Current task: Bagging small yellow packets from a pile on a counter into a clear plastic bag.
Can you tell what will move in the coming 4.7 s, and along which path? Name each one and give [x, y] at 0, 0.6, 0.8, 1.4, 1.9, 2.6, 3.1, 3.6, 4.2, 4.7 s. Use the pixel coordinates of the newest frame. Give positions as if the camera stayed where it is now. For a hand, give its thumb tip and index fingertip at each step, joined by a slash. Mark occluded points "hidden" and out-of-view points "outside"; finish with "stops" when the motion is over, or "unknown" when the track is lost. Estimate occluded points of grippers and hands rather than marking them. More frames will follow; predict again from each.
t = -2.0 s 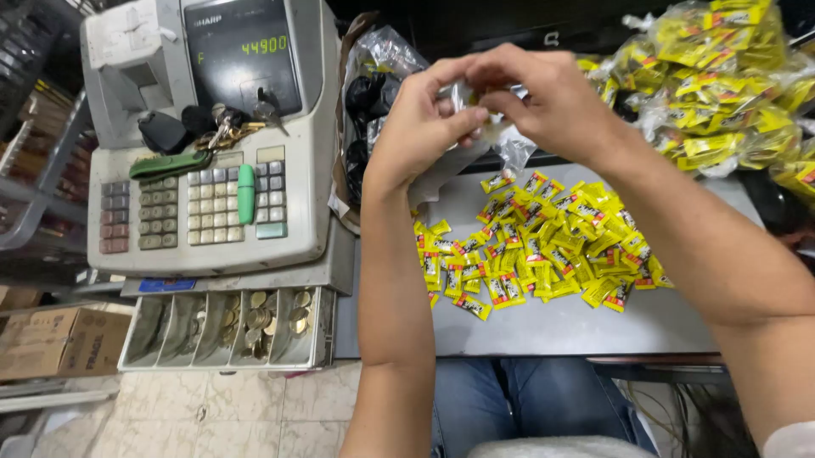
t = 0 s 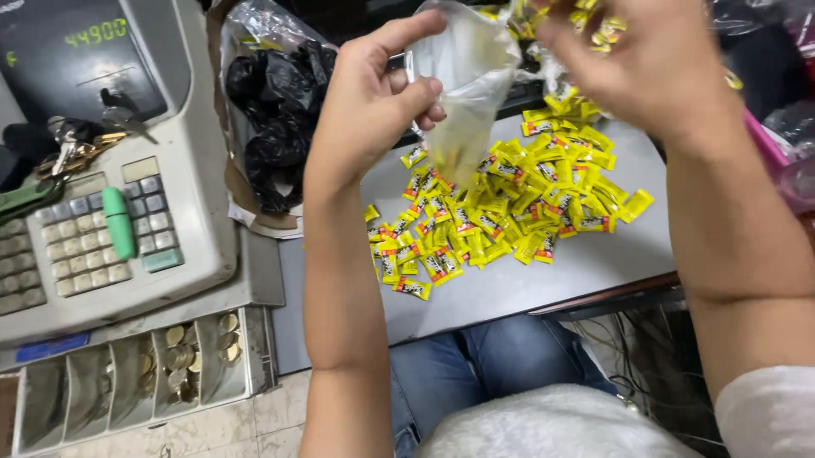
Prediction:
clear plastic bag: [461, 92] [445, 84] [456, 96] [468, 109] [472, 110] [480, 95] [507, 113] [481, 93] [462, 90] [468, 100]
small handful of yellow packets: hidden [502, 99] [539, 5] [476, 46] [495, 22] hidden hidden hidden hidden hidden
small handful of yellow packets: hidden hidden hidden hidden hidden [574, 141] [627, 44] hidden hidden hidden
small handful of yellow packets: hidden hidden hidden hidden hidden hidden hidden hidden [532, 128] [560, 55]
left hand: [434, 86]/[440, 20] [428, 74]/[430, 15] [453, 89]/[453, 34] [477, 86]/[478, 34] [477, 89]/[480, 31] [467, 92]/[476, 26] [503, 112]/[516, 50] [472, 90]/[474, 19] [450, 81]/[456, 15] [457, 89]/[466, 31]
right hand: [546, 60]/[528, 40] [512, 112]/[503, 95] [541, 9]/outside [497, 13]/outside [484, 30]/[484, 6] [574, 164]/[566, 138] [609, 64]/[654, 19] [559, 49]/[553, 22] [532, 143]/[527, 124] [559, 67]/[554, 55]

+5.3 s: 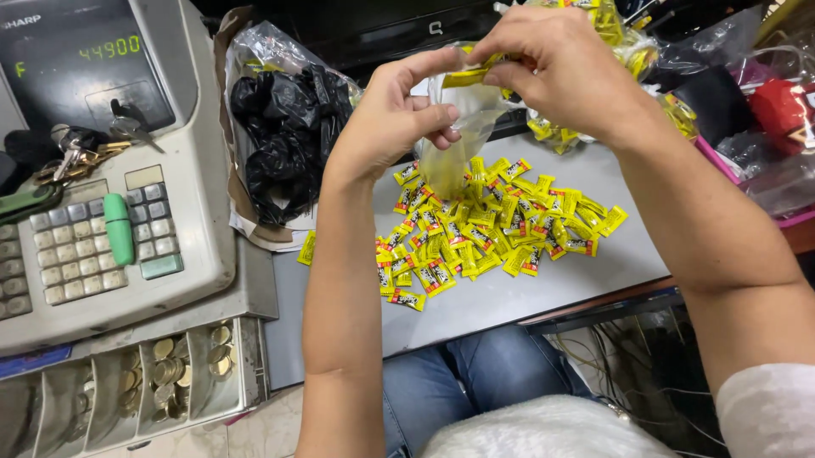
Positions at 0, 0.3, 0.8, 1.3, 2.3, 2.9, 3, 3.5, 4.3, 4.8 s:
clear plastic bag: [458, 127] [457, 126] [455, 115] [459, 117] [472, 127] [465, 114] [468, 120] stops
small handful of yellow packets: [469, 74] [467, 100] hidden hidden hidden hidden hidden hidden hidden hidden
small handful of yellow packets: hidden hidden hidden [573, 188] [496, 76] hidden hidden hidden hidden hidden
small handful of yellow packets: hidden hidden hidden hidden hidden [565, 207] [561, 213] [564, 98] hidden hidden
small yellow packet: hidden hidden hidden hidden hidden hidden hidden [588, 244] [588, 244] [597, 200]
left hand: [459, 113]/[462, 56] [457, 114]/[460, 57] [444, 108]/[447, 53] [444, 109]/[448, 55] [476, 116]/[474, 56] [465, 111]/[465, 52] [465, 115]/[465, 57] [470, 118]/[475, 62] [468, 121]/[469, 62] [464, 117]/[469, 61]
right hand: [486, 72]/[471, 59] [478, 79]/[450, 38] [568, 186]/[538, 140] [586, 195]/[567, 184] [497, 96]/[484, 38] [561, 229]/[555, 190] [566, 211]/[554, 194] [566, 118]/[561, 92] [527, 133]/[514, 69] [598, 214]/[595, 211]

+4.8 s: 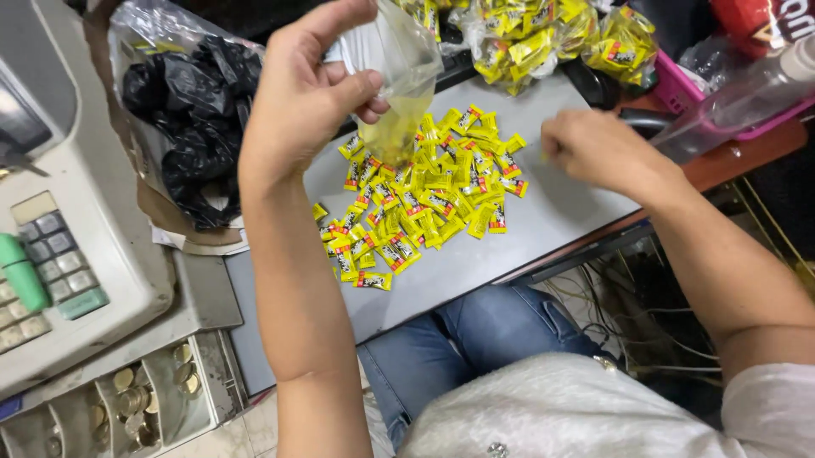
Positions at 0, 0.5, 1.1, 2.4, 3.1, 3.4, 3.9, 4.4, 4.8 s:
clear plastic bag: [395, 83] [392, 84] [395, 83] [389, 84] [384, 102] [386, 4] outside outside [491, 120]
left hand: [382, 80]/[375, 10] [377, 84]/[370, 10] [382, 83]/[376, 13] [379, 80]/[371, 7] [357, 57]/[370, 17] outside/[439, 59] [385, 5]/[401, 29] [437, 86]/[431, 82] [487, 68]/[519, 27]
right hand: [556, 162]/[551, 159] [495, 114]/[459, 88] [504, 88]/[503, 76] [531, 131]/[515, 130] [389, 75]/[387, 31] outside [521, 49]/[507, 90] [477, 109]/[478, 110] [510, 76]/[507, 62]

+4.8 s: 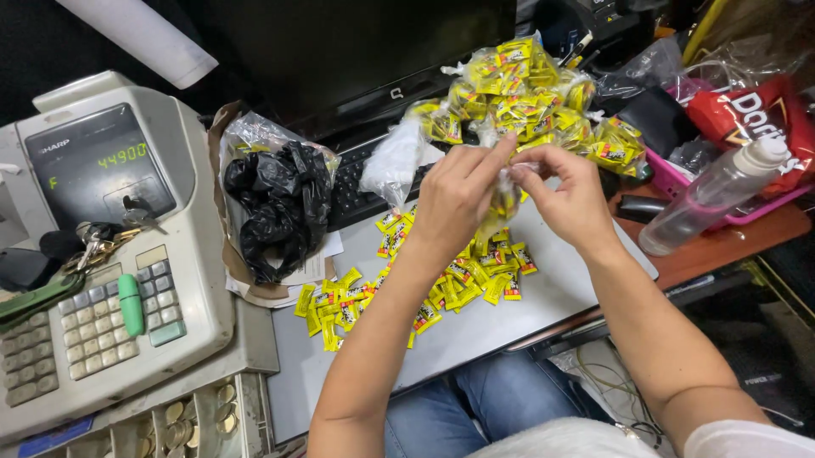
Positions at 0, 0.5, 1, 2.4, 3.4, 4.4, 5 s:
clear plastic bag: hidden hidden hidden [399, 173] [408, 157] [415, 132] [392, 191]
left hand: [493, 164]/[514, 138] [498, 176]/[505, 170] [525, 177]/[524, 178] [385, 175]/[379, 178] [385, 156]/[370, 134] [354, 145]/[330, 115] [420, 149]/[391, 131]
right hand: [514, 169]/[511, 159] [507, 187]/[532, 164] [525, 176]/[518, 170] [411, 179]/[397, 168] [412, 133]/[408, 109] [472, 86]/[499, 53] [402, 163]/[406, 146]

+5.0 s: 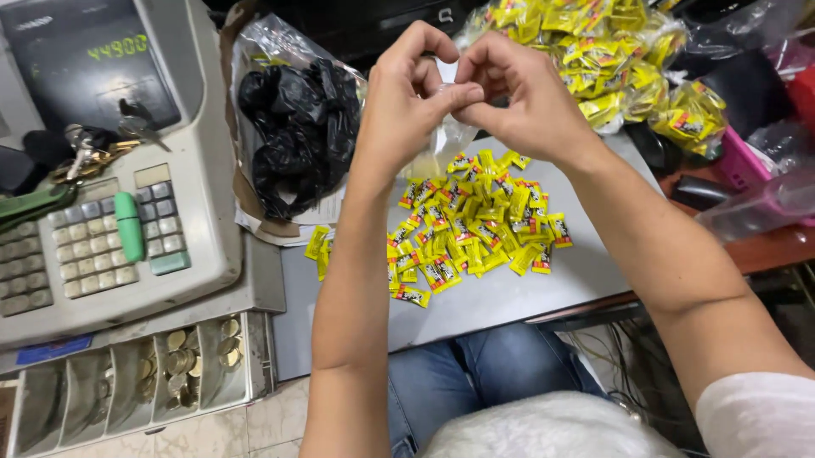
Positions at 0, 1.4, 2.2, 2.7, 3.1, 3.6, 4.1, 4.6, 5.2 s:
clear plastic bag: [439, 140] [459, 163] [460, 130] [462, 152] [474, 120] [486, 97] [509, 98] [502, 141] [507, 108]
small handful of yellow packets: hidden hidden [511, 164] [480, 96] hidden hidden hidden hidden hidden
small handful of yellow packets: hidden hidden hidden [545, 187] [545, 187] [531, 181] [548, 164] [509, 82] hidden
left hand: [483, 92]/[452, 64] [478, 130]/[493, 78] [452, 114]/[469, 65] [474, 133]/[484, 76] [467, 117]/[481, 58] [475, 105]/[479, 39] [477, 118]/[493, 55] [498, 134]/[514, 83] [502, 117]/[505, 51]
right hand: [456, 107]/[466, 86] [518, 126]/[488, 131] [521, 166]/[511, 159] [493, 106]/[496, 89] [519, 110]/[501, 101] [548, 195]/[521, 186] [547, 182]/[541, 170] [503, 106]/[530, 79] [533, 262]/[520, 204]

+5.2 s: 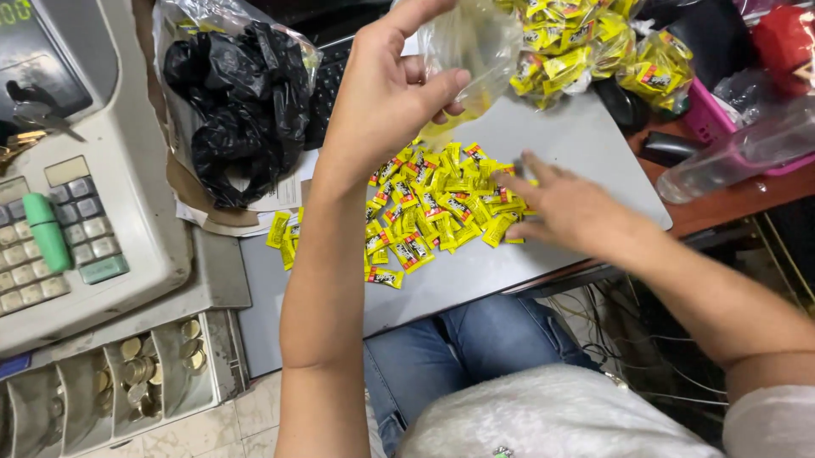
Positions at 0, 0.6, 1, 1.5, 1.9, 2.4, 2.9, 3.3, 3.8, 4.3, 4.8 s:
clear plastic bag: [469, 66] [446, 62] [493, 105] [469, 96] [466, 70] [464, 88] [447, 77] [449, 77] [432, 76] [446, 75] [442, 87]
small handful of yellow packets: [516, 204] [547, 136] [510, 49] [477, 45] hidden hidden hidden hidden hidden hidden hidden
small yellow packet: hidden hidden [537, 136] [537, 136] [537, 136] [549, 81] hidden hidden hidden hidden hidden
small handful of yellow packets: hidden hidden hidden hidden hidden hidden hidden [499, 169] [499, 169] [513, 108] [486, 41]
left hand: [464, 77]/outside [443, 69]/outside [489, 107]/[493, 44] [479, 86]/[479, 7] [461, 78]/outside [458, 95]/[461, 13] [441, 82]/[436, 6] [441, 84]/[440, 5] [426, 82]/[423, 4] [439, 79]/[434, 1] [447, 89]/[445, 9]
right hand: [508, 231]/[492, 171] [541, 131]/[537, 119] [526, 16]/outside [504, 20]/[472, 11] [555, 103]/[507, 92] [542, 84]/[572, 94] [513, 161]/[477, 132] [521, 127]/[532, 113] [510, 162]/[466, 125] [509, 131]/[499, 119] [491, 64]/[469, 29]

